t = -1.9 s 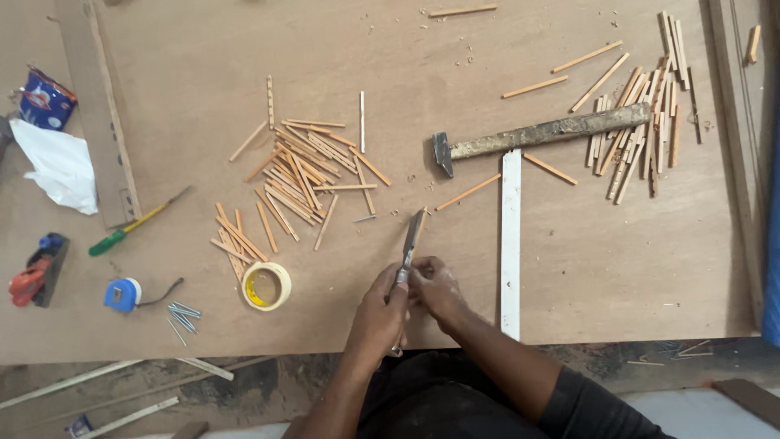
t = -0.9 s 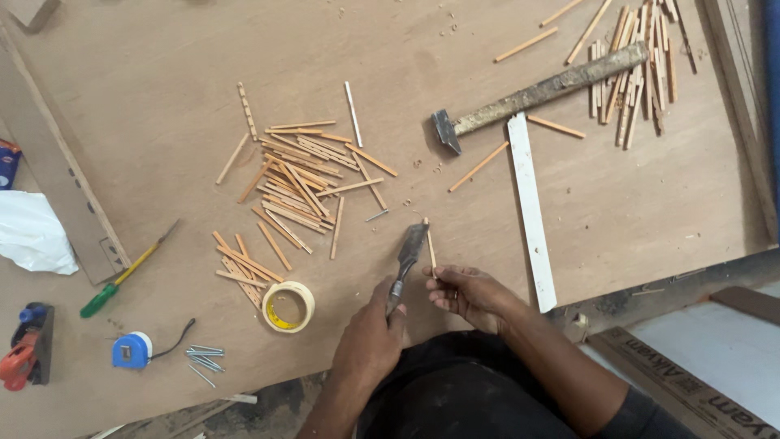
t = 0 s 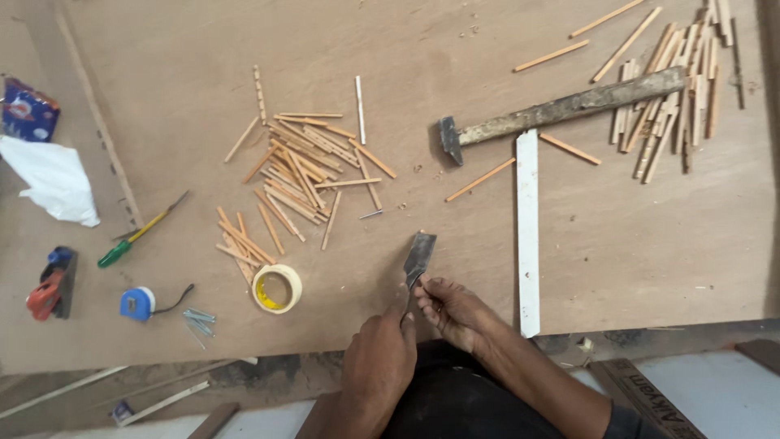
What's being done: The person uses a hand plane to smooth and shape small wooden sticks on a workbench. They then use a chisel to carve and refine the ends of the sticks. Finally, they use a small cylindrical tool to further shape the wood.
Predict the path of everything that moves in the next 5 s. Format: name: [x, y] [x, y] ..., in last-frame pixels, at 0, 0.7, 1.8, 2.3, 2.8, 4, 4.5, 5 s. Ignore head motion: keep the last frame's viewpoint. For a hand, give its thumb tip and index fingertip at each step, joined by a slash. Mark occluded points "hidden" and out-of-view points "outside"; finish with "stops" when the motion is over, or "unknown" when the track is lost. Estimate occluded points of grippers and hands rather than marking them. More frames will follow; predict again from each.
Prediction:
wide chisel with wooden handle: [408, 290] [378, 284] [405, 298] [400, 304] [419, 290] [426, 289] [417, 333] [449, 309]
thin wooden stick: [423, 259] [421, 250] [421, 264] [424, 274] [423, 270] [427, 258] [428, 260] [436, 260]
left hand: [410, 319]/[401, 297] [381, 318]/[370, 282] [412, 321]/[402, 289] [408, 309]/[399, 302] [418, 301]/[414, 299] [432, 296]/[428, 299] [420, 361]/[405, 316] [459, 325]/[442, 310]
right hand: [428, 276]/[421, 287] [429, 276]/[422, 284] [429, 275]/[422, 288] [424, 279]/[417, 288] [429, 281]/[424, 289] [435, 276]/[431, 287] [437, 278]/[432, 286] [442, 279]/[440, 289]

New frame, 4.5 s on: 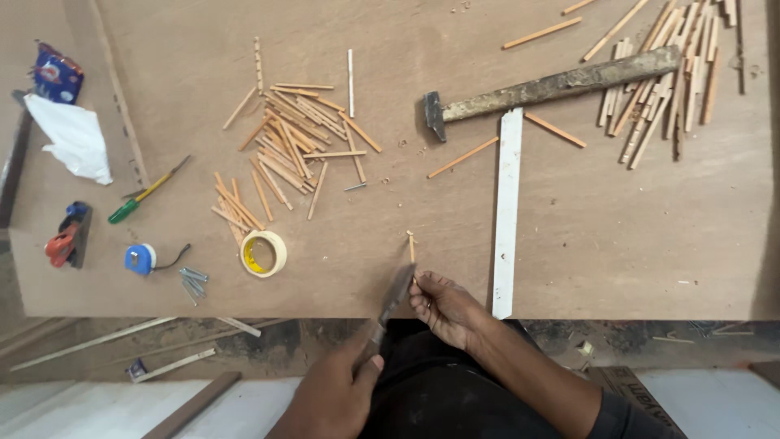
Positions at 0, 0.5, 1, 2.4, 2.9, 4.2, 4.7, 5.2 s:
wide chisel with wooden handle: [380, 327] [412, 307] [402, 322] [400, 322] [438, 312] [441, 302] [435, 291] [440, 268]
thin wooden stick: [412, 256] [419, 257] [419, 262] [446, 263] [455, 256] [457, 247] [453, 236] [457, 235]
left hand: [378, 354]/[373, 309] [417, 323]/[407, 307] [410, 325]/[400, 299] [401, 344]/[392, 308] [440, 336]/[431, 304] [443, 344]/[417, 307] [445, 318]/[429, 281] [426, 315]/[414, 292]
right hand: [420, 274]/[413, 282] [424, 276]/[421, 286] [425, 274]/[421, 283] [436, 279]/[439, 292] [462, 270]/[456, 286] [456, 263]/[451, 275] [457, 248]/[445, 262] [458, 252]/[447, 266]

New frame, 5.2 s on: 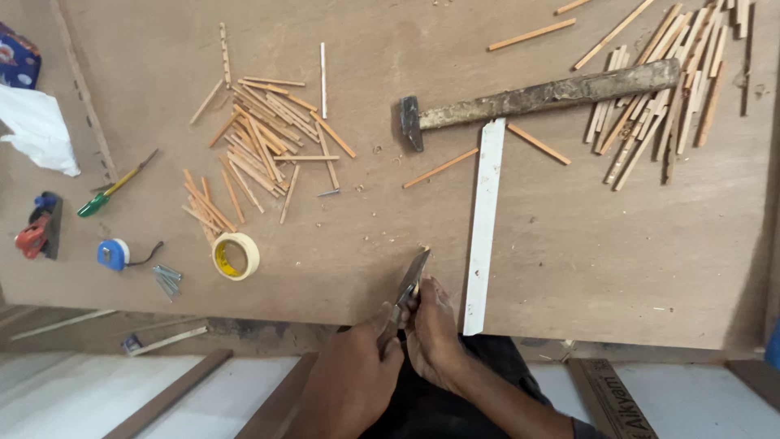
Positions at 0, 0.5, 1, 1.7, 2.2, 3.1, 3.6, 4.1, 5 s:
wide chisel with wooden handle: [396, 312] [389, 326] [398, 326] [395, 295] [353, 289] [230, 269] [268, 333] [283, 335] [328, 297]
thin wooden stick: [422, 268] [415, 273] [422, 265] [416, 288] [410, 309] [320, 289] [358, 284] [357, 272] [364, 256]
left hand: [375, 366]/[369, 335] [390, 351]/[384, 322] [398, 363]/[388, 320] [429, 315]/[413, 287] [378, 360]/[368, 330] [224, 317]/[228, 290] [238, 372]/[260, 318] [258, 375]/[280, 324] [299, 344]/[311, 308]
right hand: [422, 286]/[409, 301] [419, 290]/[409, 304] [423, 289]/[406, 303] [411, 298]/[394, 286] [405, 345]/[398, 362] [326, 313]/[334, 293] [354, 314]/[348, 307] [361, 299]/[349, 301] [360, 284]/[351, 292]

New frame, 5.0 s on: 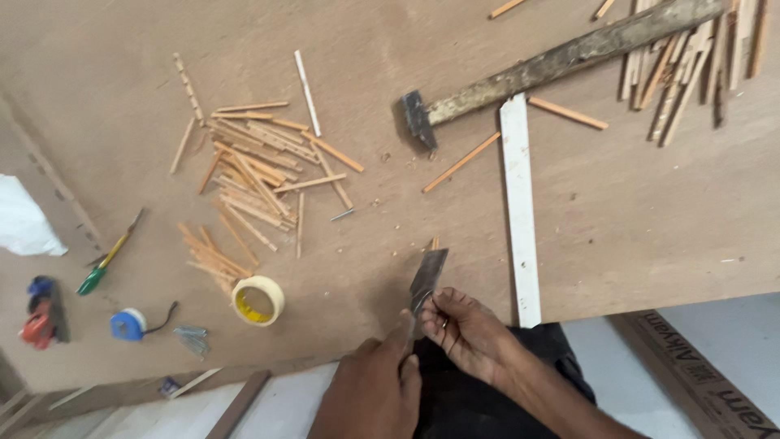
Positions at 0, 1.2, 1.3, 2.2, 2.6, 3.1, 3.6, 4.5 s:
wide chisel with wooden handle: [412, 317] [408, 315] [400, 337] [398, 355] [404, 344] [404, 351] [418, 337] [426, 330]
thin wooden stick: [434, 261] [427, 272] [429, 272] [429, 274] [433, 271] [428, 273] [435, 262] [436, 283]
left hand: [401, 378]/[396, 333] [405, 358]/[399, 339] [416, 366]/[407, 314] [384, 406]/[386, 348] [396, 390]/[393, 340] [396, 376]/[394, 334] [412, 388]/[407, 345] [434, 357]/[417, 322]
right hand: [438, 292]/[433, 303] [433, 298]/[425, 309] [432, 297]/[428, 311] [436, 298]/[429, 310] [437, 294]/[435, 307] [437, 296]/[432, 308] [440, 295]/[438, 307] [440, 300]/[442, 316]

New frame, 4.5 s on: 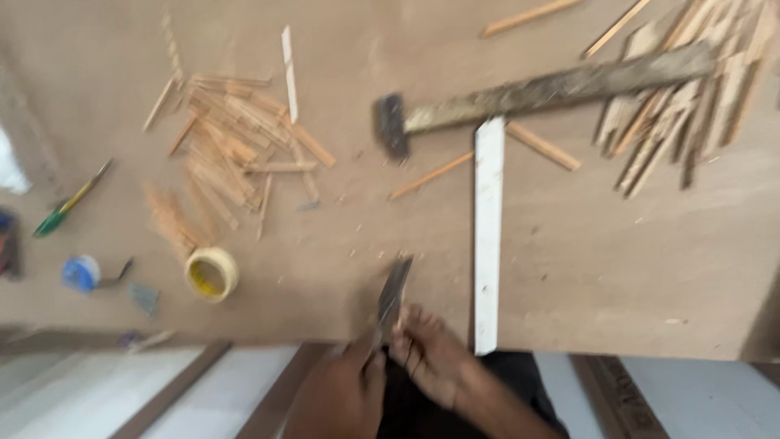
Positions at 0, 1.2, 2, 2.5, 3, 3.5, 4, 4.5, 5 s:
wide chisel with wooden handle: [379, 334] [291, 26] outside outside outside outside outside outside outside
thin wooden stick: [402, 290] outside stops
left hand: [378, 363]/[373, 323] [307, 76]/[282, 32] [328, 1]/outside outside outside outside outside outside outside
right hand: [403, 308]/[400, 324] outside outside outside outside outside outside outside outside

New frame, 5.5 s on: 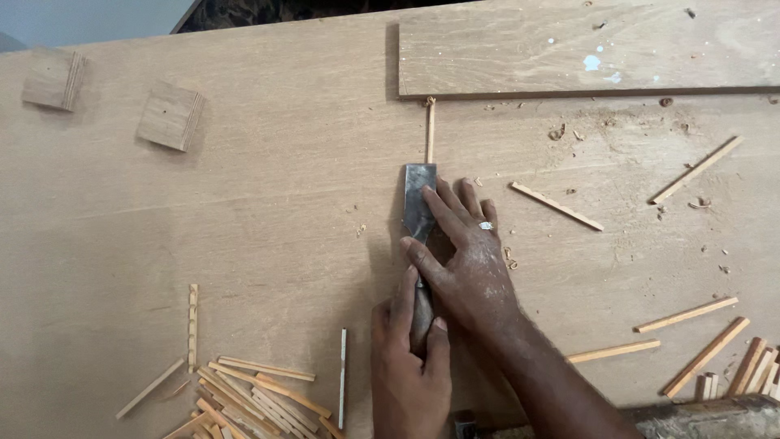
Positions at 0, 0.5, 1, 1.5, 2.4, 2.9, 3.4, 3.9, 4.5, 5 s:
wide chisel with wooden handle: [420, 259] [424, 258] [424, 254] [422, 242] [400, 392] outside outside outside outside outside
thin wooden stick: [430, 133] [430, 133] [430, 133] [430, 133] [441, 292] outside outside outside outside hidden
left hand: [444, 321]/[414, 259] [439, 321]/[418, 269] [443, 307]/[413, 256] [435, 282]/[410, 240] outside/[390, 393] outside outside outside outside outside
right hand: [403, 244]/[427, 188] [411, 239]/[432, 187] [409, 227]/[432, 180] [411, 209]/[431, 163] [440, 318]/[432, 349] outside outside outside outside outside

